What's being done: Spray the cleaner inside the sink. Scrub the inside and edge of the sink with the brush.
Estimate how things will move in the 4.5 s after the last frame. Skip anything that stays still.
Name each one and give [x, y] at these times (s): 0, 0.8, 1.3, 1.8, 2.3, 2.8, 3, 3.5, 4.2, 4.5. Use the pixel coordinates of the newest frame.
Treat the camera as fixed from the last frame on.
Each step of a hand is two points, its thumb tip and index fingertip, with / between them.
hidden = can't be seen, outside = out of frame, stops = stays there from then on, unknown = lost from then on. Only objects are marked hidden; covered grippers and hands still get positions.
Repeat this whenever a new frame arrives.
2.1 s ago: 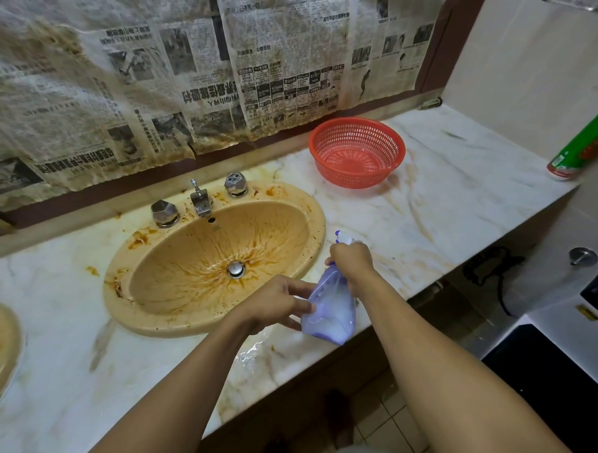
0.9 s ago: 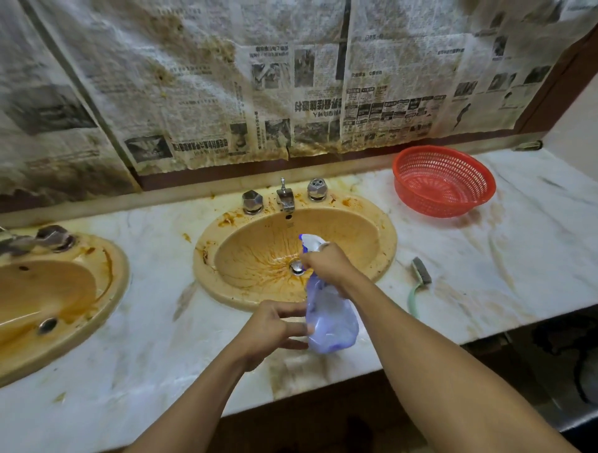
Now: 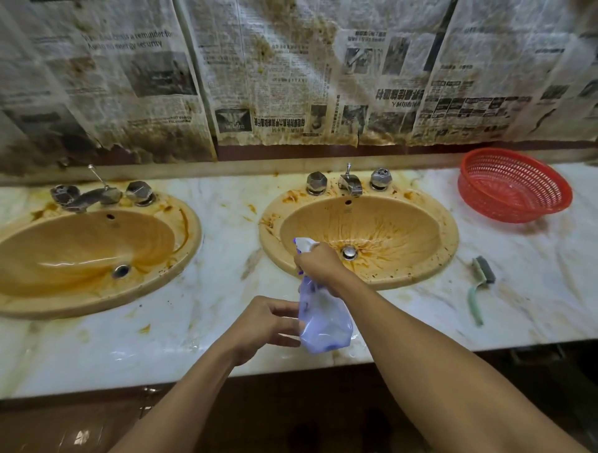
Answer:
purple spray bottle: [321, 308] [374, 334] [508, 279] [537, 274] [531, 273] [549, 274] stops
light green scrub brush: [478, 285] [478, 285] [478, 285] [478, 285] [478, 285] [478, 285] [474, 279] [454, 263] [362, 236] [345, 237]
left hand: [304, 326]/[316, 314] [355, 338]/[366, 330] [487, 278]/[500, 269] [531, 271]/[543, 268] [524, 274]/[543, 266] [450, 256]/[460, 248] [400, 267]/[408, 257] [302, 275]/[290, 258] [256, 247]/[242, 233] [258, 244]/[242, 230]
right hand: [303, 263]/[291, 246] [364, 281]/[360, 278] [546, 237]/[550, 229] [575, 240]/[589, 226] [571, 242]/[586, 228] [530, 294]/[555, 290] [467, 291]/[475, 291] [466, 278]/[467, 274] [369, 236]/[367, 238] [352, 238]/[352, 245]

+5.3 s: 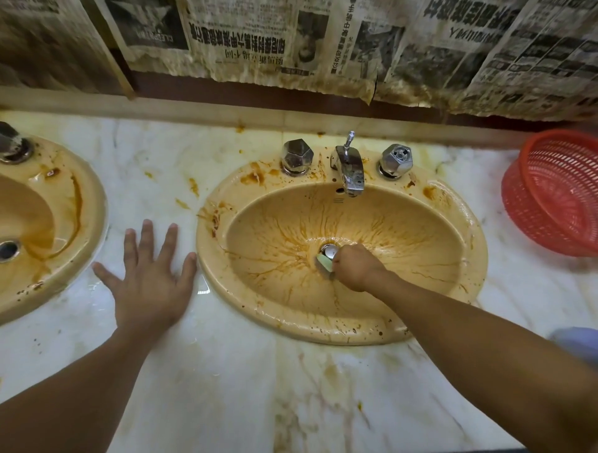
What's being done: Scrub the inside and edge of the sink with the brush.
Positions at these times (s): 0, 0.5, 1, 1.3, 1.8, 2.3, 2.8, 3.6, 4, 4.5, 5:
light green scrub brush: [326, 262] [328, 273] [359, 257] [349, 249] [356, 246] [342, 245] [344, 265] [360, 257] [334, 272] [324, 255] [324, 235]
right hand: [345, 264]/[343, 274] [342, 273]/[345, 286] [372, 260]/[373, 270] [358, 247]/[354, 247] [364, 240]/[359, 241] [352, 240]/[345, 239] [352, 259]/[345, 258] [374, 258]/[370, 258] [343, 272]/[338, 269] [335, 259]/[330, 253] [335, 242]/[331, 232]

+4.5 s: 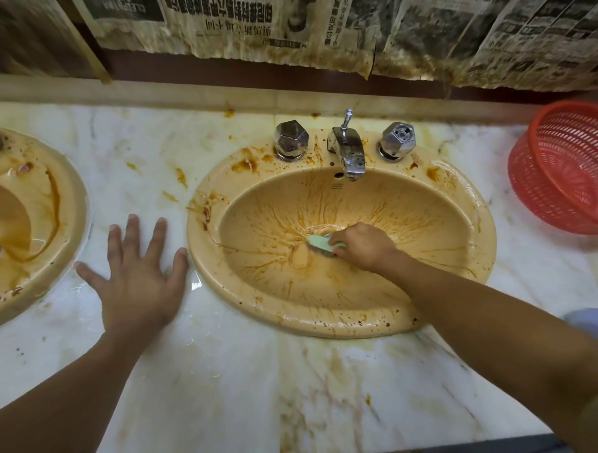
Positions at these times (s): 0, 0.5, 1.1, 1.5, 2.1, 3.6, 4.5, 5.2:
light green scrub brush: [324, 244] [323, 224] [304, 268] [303, 266] [329, 262] [354, 205] [371, 183] [384, 207]
right hand: [335, 248]/[330, 241] [335, 230]/[331, 220] [318, 271]/[310, 265] [316, 271]/[309, 264] [338, 264]/[332, 258] [367, 208]/[363, 198] [394, 192]/[388, 177] [399, 207]/[394, 198]

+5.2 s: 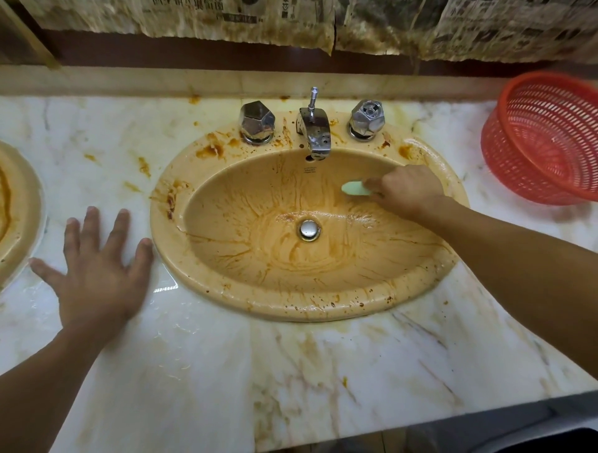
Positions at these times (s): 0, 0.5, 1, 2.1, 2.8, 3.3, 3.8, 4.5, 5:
light green scrub brush: [359, 189] [353, 234] [357, 213] [360, 274] [372, 271] [362, 275] [397, 260] [386, 217] [409, 245]
right hand: [373, 187]/[368, 179] [364, 230]/[361, 229] [368, 215]/[368, 211] [373, 265]/[368, 265] [383, 264]/[378, 264] [379, 268]/[376, 269] [418, 258]/[411, 256] [400, 215]/[399, 214] [425, 243]/[425, 237]

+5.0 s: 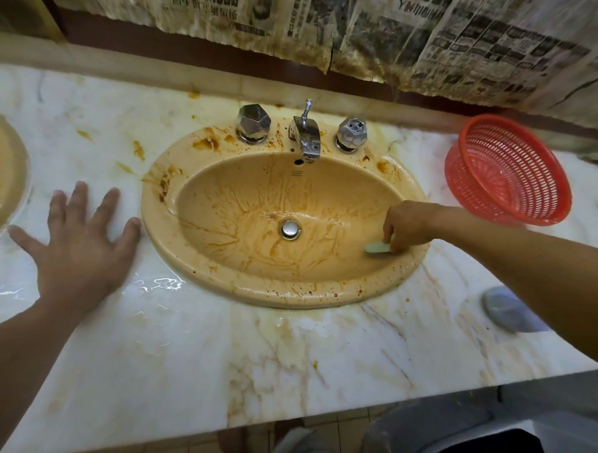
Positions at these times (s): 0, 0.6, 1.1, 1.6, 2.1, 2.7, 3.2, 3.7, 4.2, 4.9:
light green scrub brush: [379, 248] [371, 224] [397, 231] [378, 227] [363, 181] [353, 206] [348, 237] [356, 260] [342, 230] [304, 244]
left hand: [130, 221]/[109, 197] [131, 218]/[99, 190] [127, 223]/[106, 198] [130, 219]/[105, 192] [129, 218]/[97, 188] [128, 217]/[102, 190] stops
right hand: [394, 247]/[393, 242] [384, 222]/[389, 221] [410, 235]/[405, 228] [384, 217]/[390, 215] [378, 178]/[370, 172] [366, 202]/[362, 200] [355, 233]/[354, 228] [367, 257]/[367, 256] [356, 228]/[355, 227] [311, 249]/[307, 239]

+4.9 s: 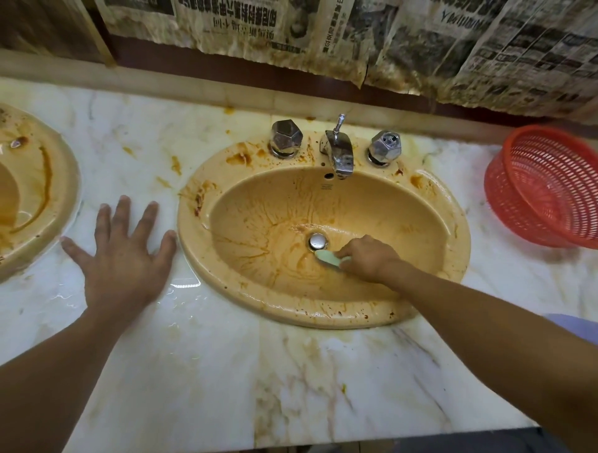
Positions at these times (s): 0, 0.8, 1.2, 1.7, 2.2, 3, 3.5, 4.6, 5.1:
light green scrub brush: [332, 259] [346, 289] [349, 319] [361, 262] [345, 223] [332, 188] [302, 171] [308, 245] [318, 253]
right hand: [339, 264]/[335, 254] [358, 289]/[346, 284] [368, 311]/[353, 310] [369, 264]/[366, 257] [355, 223]/[350, 215] [355, 194]/[343, 177] [320, 178]/[312, 159] [318, 243]/[309, 236] [328, 254]/[320, 248]

